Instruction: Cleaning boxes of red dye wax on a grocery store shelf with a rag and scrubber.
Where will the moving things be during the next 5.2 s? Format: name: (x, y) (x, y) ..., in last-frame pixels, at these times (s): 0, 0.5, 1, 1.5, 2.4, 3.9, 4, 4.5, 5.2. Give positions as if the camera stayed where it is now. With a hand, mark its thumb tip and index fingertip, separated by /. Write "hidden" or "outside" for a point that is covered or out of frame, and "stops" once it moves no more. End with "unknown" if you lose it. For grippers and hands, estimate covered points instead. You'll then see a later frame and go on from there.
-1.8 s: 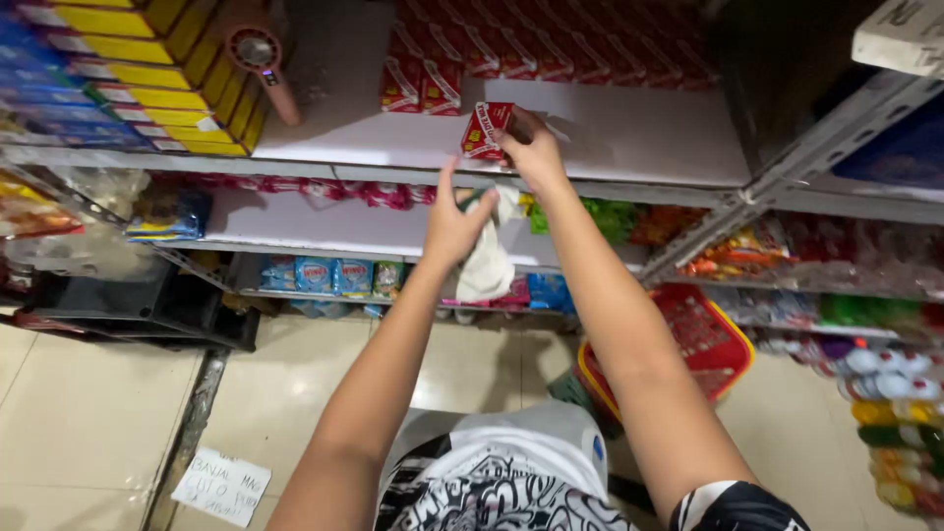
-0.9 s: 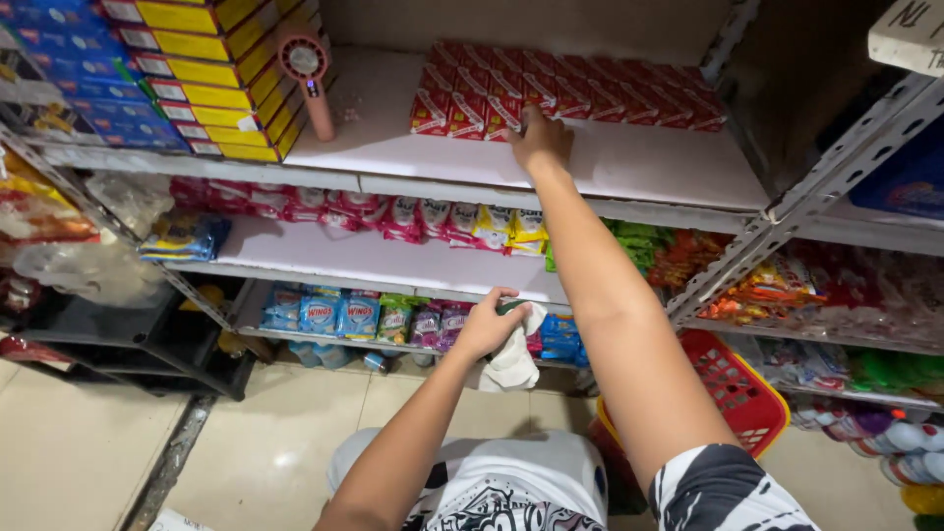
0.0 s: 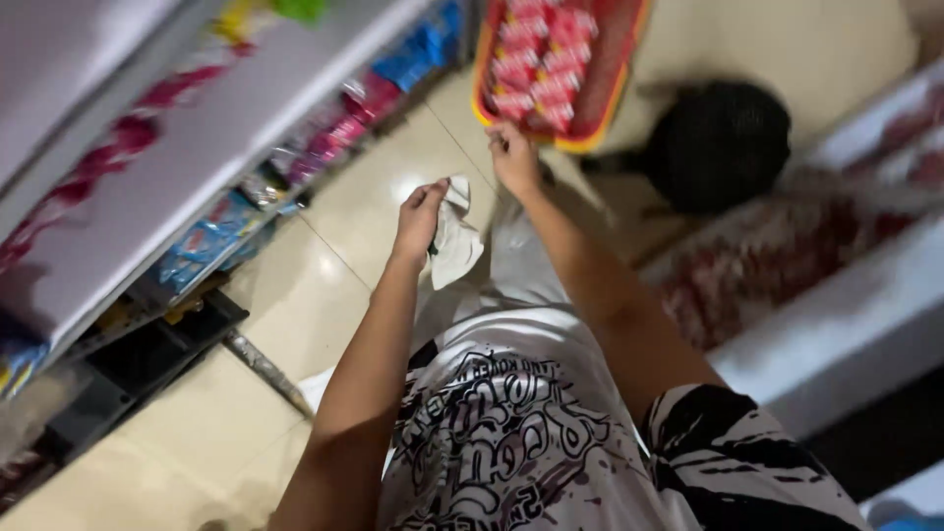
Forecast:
red dye wax box: (555, 86) (553, 88) (549, 111) (546, 148) (234, 195) (59, 232) (5, 260) outside (175, 157)
white rag with dark green scrubber: (453, 236) (511, 180) (512, 174) (517, 194) (196, 229) (16, 293) (11, 301) outside (59, 180)
left hand: (440, 184)/(448, 194) (496, 135)/(501, 149) (492, 128)/(497, 140) (532, 184)/(505, 149) (243, 231)/(169, 183) (80, 273)/outside (83, 283)/outside (87, 294)/outside (154, 188)/(59, 108)
right hand: (496, 144)/(490, 131) (532, 109)/(533, 97) (502, 109)/(518, 104) (536, 129)/(531, 136) (257, 163)/(237, 172) (106, 189)/(65, 133) (67, 190)/(9, 152) (51, 166)/outside (193, 51)/(152, 92)

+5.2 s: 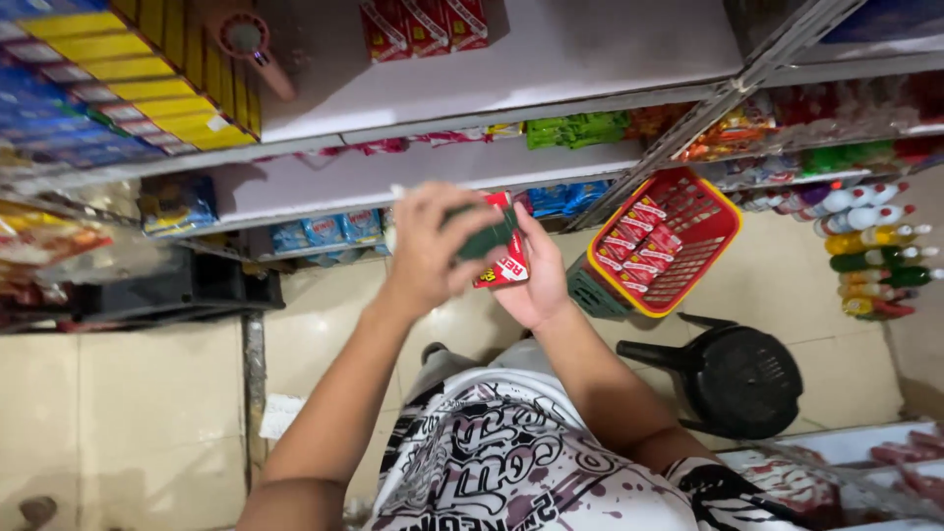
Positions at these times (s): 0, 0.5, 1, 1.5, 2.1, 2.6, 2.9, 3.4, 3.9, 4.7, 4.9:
red dye wax box: (501, 243) (506, 227) (471, 228) (457, 212) (470, 222) (513, 212) (536, 223) (498, 211) (475, 193) (492, 214) (497, 200)
white rag with dark green scrubber: (475, 233) (470, 214) (438, 230) (450, 245) (445, 232) (506, 246) (496, 224) (452, 234) (445, 227) (470, 236) (499, 252)
left hand: (508, 258)/(503, 213) (509, 227)/(494, 189) (480, 246)/(464, 207) (469, 257)/(469, 226) (461, 257)/(469, 218) (546, 276)/(532, 229) (521, 233)/(511, 197) (498, 236)/(481, 216) (490, 243)/(463, 217) (495, 249)/(501, 218) (542, 277)/(534, 231)
right hand: (528, 204)/(490, 204) (523, 180)/(480, 189) (485, 182)/(443, 192) (484, 182)/(446, 182) (500, 198)/(467, 187) (557, 201)/(515, 184) (576, 188)/(530, 171) (527, 173)/(485, 162) (505, 181)/(466, 193) (522, 197)/(479, 180) (539, 195)/(496, 174)

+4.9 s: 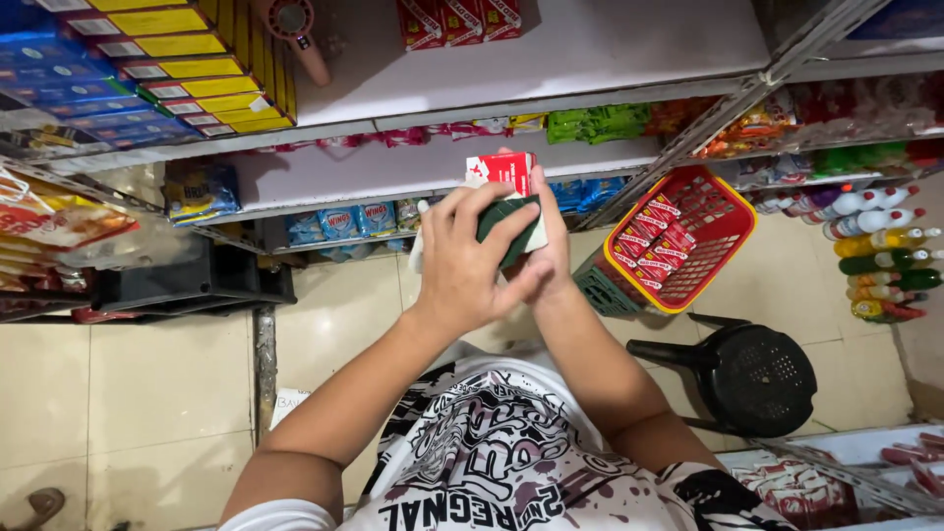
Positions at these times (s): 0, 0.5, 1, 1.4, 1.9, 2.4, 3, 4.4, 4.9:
red dye wax box: (503, 180) (506, 187) (525, 170) (507, 173) (452, 179) (481, 215) (511, 195) (526, 174) (525, 165)
white rag with dark green scrubber: (503, 229) (475, 228) (515, 225) (499, 231) (406, 219) (423, 219) (475, 212) (514, 234) (500, 207)
left hand: (548, 256)/(540, 207) (531, 253)/(529, 231) (567, 228)/(555, 209) (548, 231)/(545, 210) (452, 207)/(444, 185) (470, 215)/(460, 186) (519, 217)/(501, 195) (539, 251)/(537, 213) (531, 220)/(529, 181)
right hand: (546, 174)/(502, 153) (545, 164)/(504, 153) (563, 157)/(515, 135) (551, 151)/(489, 151) (495, 165)/(451, 148) (515, 188)/(467, 173) (551, 173)/(498, 165) (569, 188)/(531, 141) (543, 177)/(527, 128)

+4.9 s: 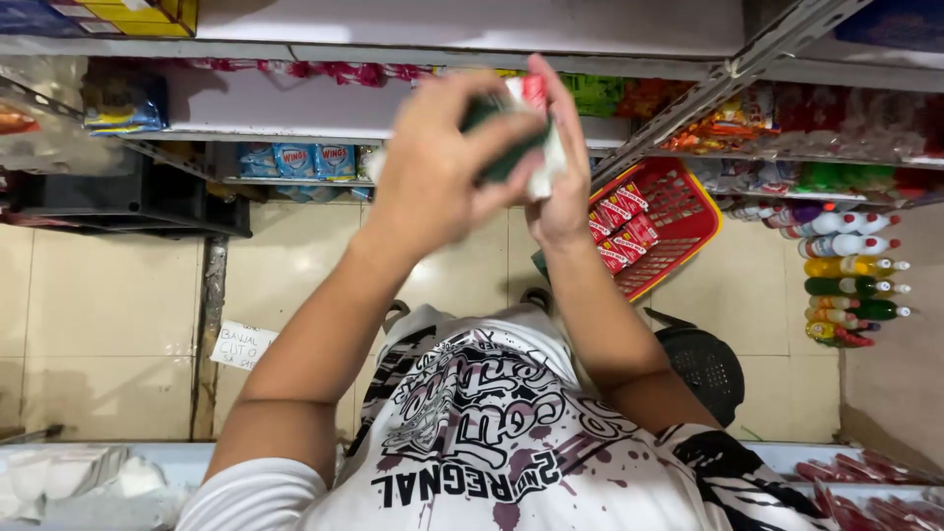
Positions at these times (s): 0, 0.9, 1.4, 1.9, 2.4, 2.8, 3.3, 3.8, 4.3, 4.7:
red dye wax box: (529, 106) (542, 94) (508, 101) (516, 106) (513, 125) (498, 110) (502, 92) (503, 94) (505, 140) (536, 146)
white rag with dark green scrubber: (501, 142) (486, 146) (493, 165) (504, 167) (489, 140) (500, 161) (493, 158) (483, 146) (452, 121) (482, 139)
left hand: (532, 162)/(537, 116) (525, 161)/(524, 121) (531, 182)/(526, 143) (549, 197)/(554, 159) (520, 144)/(518, 107) (538, 176)/(537, 124) (531, 176)/(513, 135) (533, 170)/(513, 122) (482, 122)/(472, 82) (513, 159)/(510, 124)
right hand: (547, 121)/(536, 64) (547, 106)/(564, 30) (553, 106)/(529, 67) (574, 114)/(528, 89) (536, 137)/(533, 102) (548, 128)/(526, 92) (580, 103)/(525, 44) (593, 122)/(521, 53) (508, 202)/(552, 100) (510, 198)/(557, 101)

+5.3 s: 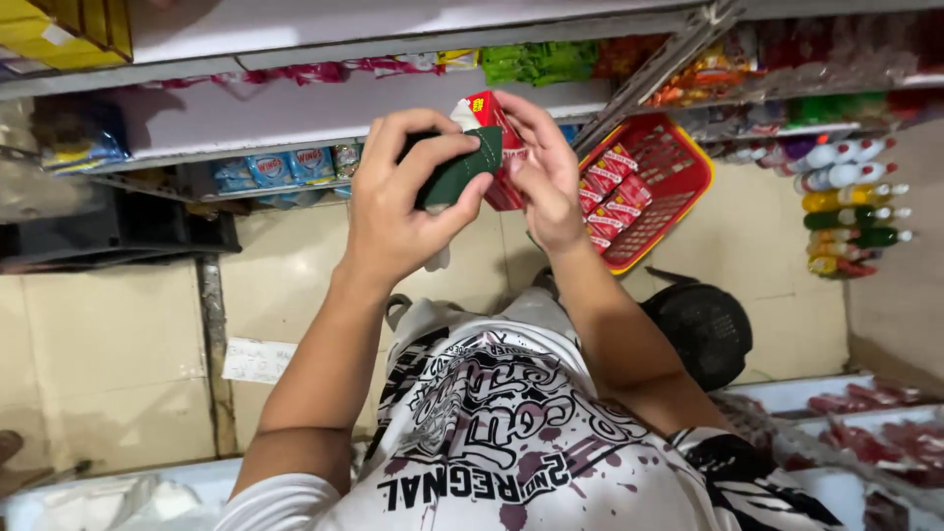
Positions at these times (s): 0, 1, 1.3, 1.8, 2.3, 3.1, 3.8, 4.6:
red dye wax box: (494, 145) (496, 148) (495, 106) (472, 102) (461, 107) (476, 178) (485, 109) (471, 118)
white rag with dark green scrubber: (454, 167) (436, 125) (515, 208) (484, 168) (472, 181) (429, 125) (448, 170) (417, 182)
left hand: (483, 181)/(473, 143) (475, 136)/(450, 101) (551, 229)/(548, 197) (515, 184)/(514, 141) (509, 192)/(505, 167) (459, 121)/(444, 91) (469, 178)/(461, 156) (447, 188)/(429, 158)
right hand: (512, 171)/(501, 97) (509, 137)/(498, 62) (560, 107)/(510, 76) (529, 130)/(482, 50) (539, 100)/(477, 43) (525, 125)/(459, 85) (523, 86)/(481, 85) (526, 74)/(468, 75)

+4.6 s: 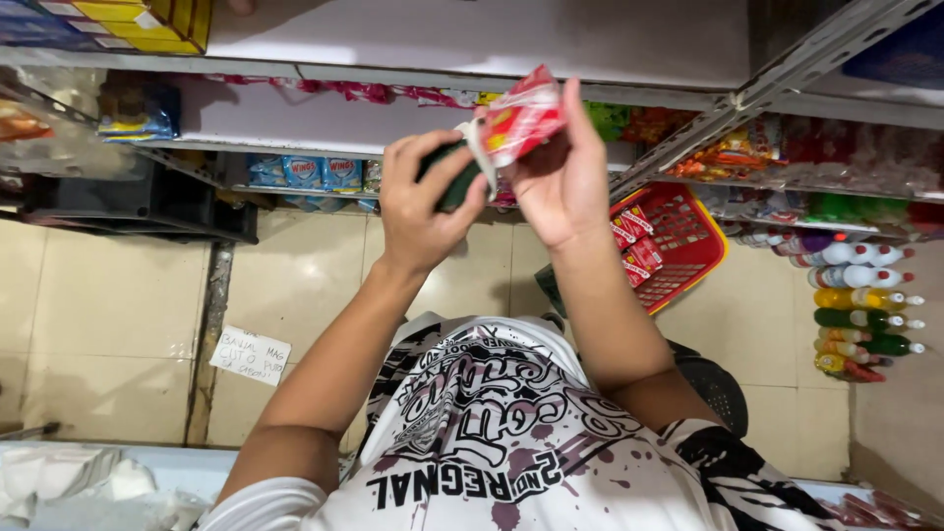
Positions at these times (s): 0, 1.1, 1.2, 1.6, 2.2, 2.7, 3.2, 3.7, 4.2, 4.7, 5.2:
red dye wax box: (519, 121) (485, 81) (495, 101) (480, 105) (494, 132) (524, 3) outside outside hidden hidden hidden
white rag with dark green scrubber: (457, 170) (472, 130) (456, 122) (442, 196) (444, 212) (511, 100) (510, 107) (493, 116) (525, 189) (580, 264) (650, 249)
left hand: (484, 180)/(474, 149) (515, 149)/(514, 124) (486, 122)/(482, 100) (438, 135)/(439, 79) (428, 111)/(494, 141) (514, 35)/outside (520, 55)/(512, 3) (478, 73)/(499, 70) (536, 144)/(545, 159) (606, 234)/(597, 244) (662, 221)/(657, 234)
right hand: (579, 88)/(524, 82) (527, 86)/(494, 85) (527, 95)/(499, 83) (492, 158)/(473, 89) (513, 176)/(500, 91) (528, 25)/outside outside outside (563, 147)/(566, 132) (610, 256)/(615, 248) (641, 236)/(650, 240)

